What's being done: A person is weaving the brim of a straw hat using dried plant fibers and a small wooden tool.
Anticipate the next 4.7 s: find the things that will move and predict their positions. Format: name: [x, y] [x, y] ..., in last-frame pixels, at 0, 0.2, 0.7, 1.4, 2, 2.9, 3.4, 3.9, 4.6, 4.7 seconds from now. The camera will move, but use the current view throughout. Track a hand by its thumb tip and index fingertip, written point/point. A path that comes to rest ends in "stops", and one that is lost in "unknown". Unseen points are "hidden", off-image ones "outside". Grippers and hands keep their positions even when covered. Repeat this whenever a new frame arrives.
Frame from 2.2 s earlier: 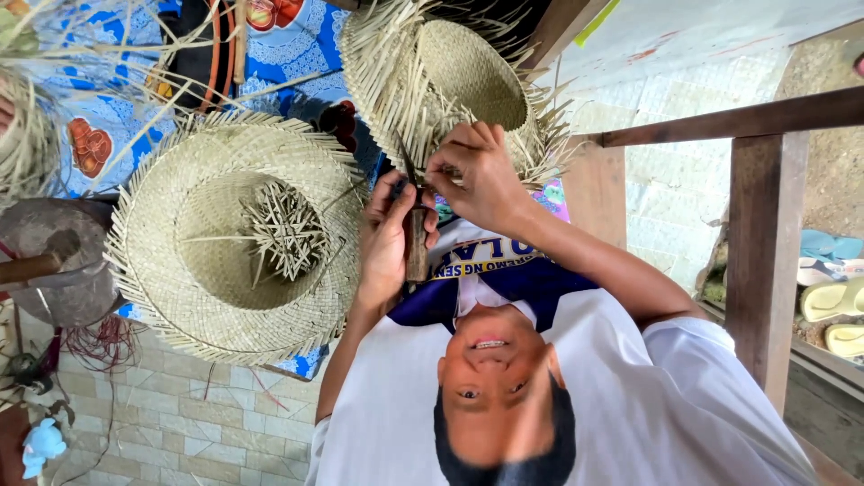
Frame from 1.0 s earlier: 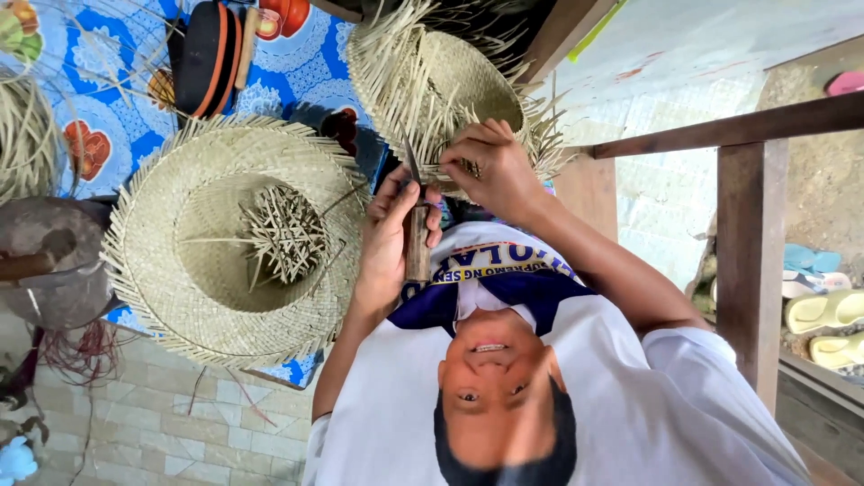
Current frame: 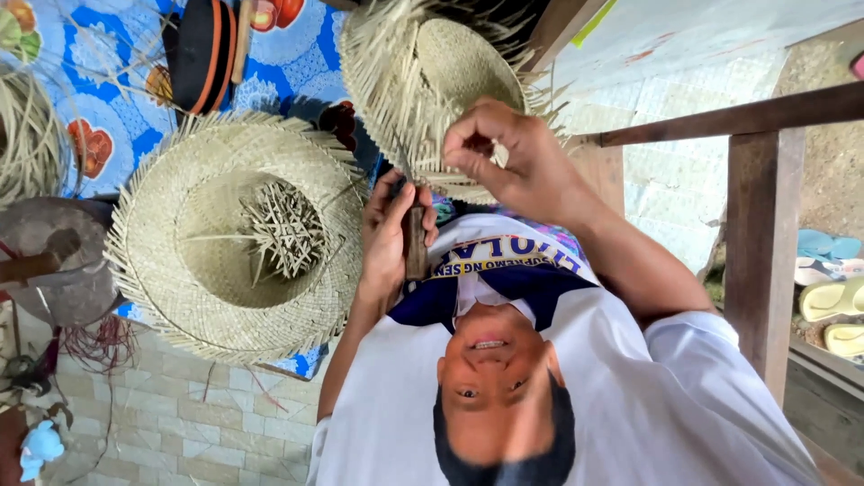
wooden-handled knife: [413, 216] [420, 217] [422, 218] [428, 222] [409, 184] [405, 225] [408, 224] [408, 222] [401, 231] [403, 229]
left hand: [412, 189]/[410, 176] [418, 191]/[418, 173] [420, 194]/[421, 177] [424, 192]/[421, 176] [403, 189]/[406, 178] [402, 199]/[411, 176] [408, 198]/[412, 185] [407, 198]/[411, 186] [397, 195]/[393, 178] [403, 191]/[393, 170]
right hand: [444, 168]/[447, 164] [460, 160]/[458, 159] [452, 174]/[457, 170] [430, 187]/[429, 187] [278, 274]/[233, 252] [430, 179]/[437, 178] [434, 181]/[437, 177] [434, 185]/[439, 181] [365, 170]/[365, 164] [291, 226]/[283, 223]

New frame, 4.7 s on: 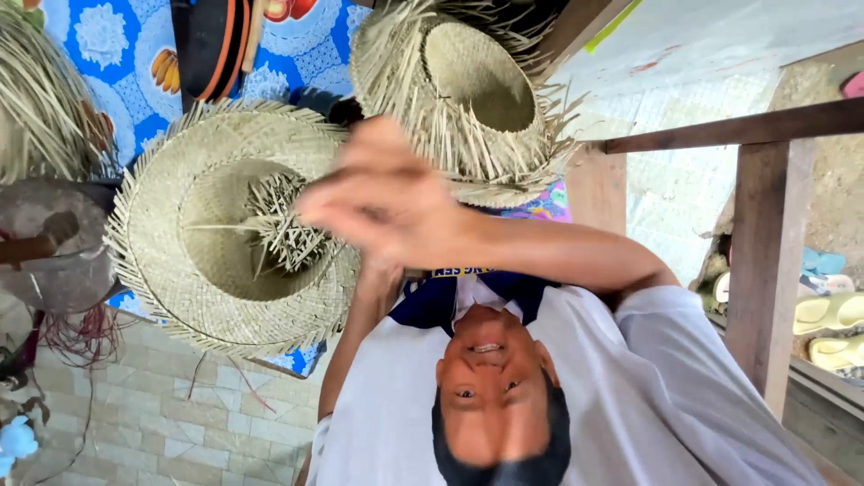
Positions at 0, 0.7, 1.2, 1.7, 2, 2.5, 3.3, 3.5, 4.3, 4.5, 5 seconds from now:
wooden-handled knife: [412, 226] [426, 211] [430, 216] [434, 219] [423, 222] [417, 220] [406, 218] [405, 221] stops
left hand: [414, 187]/[403, 166] [425, 186]/[429, 158] [428, 191]/[431, 172] [430, 191]/[433, 175] [419, 192]/[417, 178] [399, 184]/[401, 182] [404, 194]/[415, 167] [404, 195]/[415, 171] [400, 196]/[412, 179] [402, 195]/[412, 185] [405, 200]/[406, 195]
right hand: [314, 215]/[305, 212] [461, 169]/[462, 161] [451, 171]/[454, 167] [452, 182]/[457, 179] [442, 163]/[444, 171] [334, 232]/[319, 221] [427, 171]/[435, 175] [428, 171]/[433, 174] [427, 179]/[434, 178] [427, 181]/[434, 182] [427, 187]/[431, 187]

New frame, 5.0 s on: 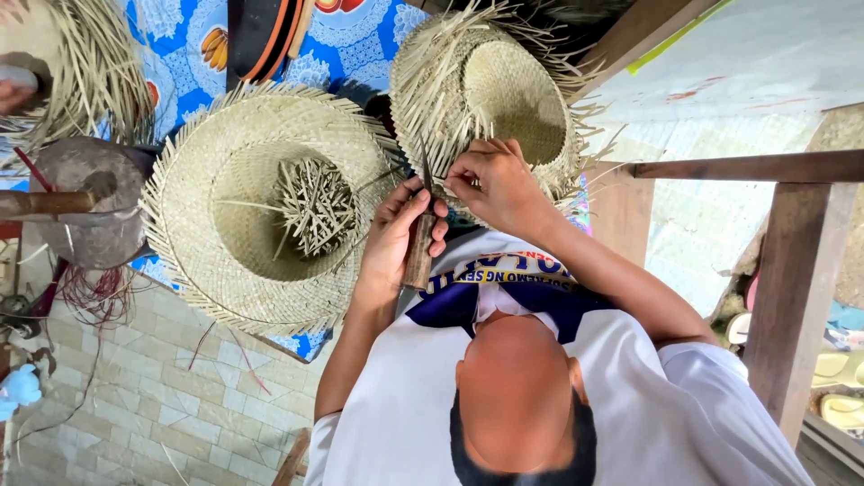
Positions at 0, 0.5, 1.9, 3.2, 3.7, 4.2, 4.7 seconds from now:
wooden-handled knife: [425, 219] [420, 223] [442, 215] [435, 213] [434, 184] [420, 204] [432, 215]
left hand: [428, 193]/[430, 189] [422, 192]/[419, 189] [438, 190]/[448, 170] [432, 179]/[430, 172] [421, 179]/[426, 175] [421, 174]/[432, 166] [432, 189]/[441, 176]
right hand: [450, 184]/[455, 184] [454, 159]/[454, 165] [465, 178]/[465, 176] [437, 168]/[440, 169] [294, 224]/[288, 207] [451, 175]/[456, 165] [458, 179]/[462, 177]

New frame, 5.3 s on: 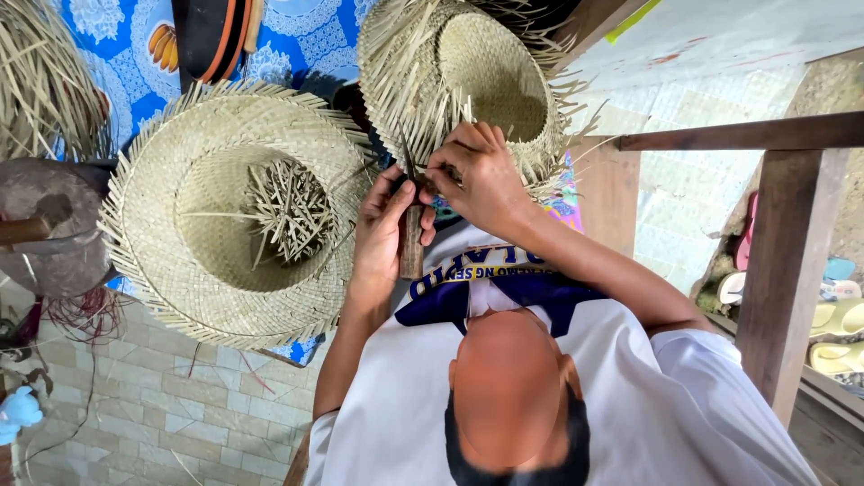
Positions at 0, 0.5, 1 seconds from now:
right hand: [432, 171]/[437, 172] [402, 134]/[399, 131] [405, 181]/[403, 171]

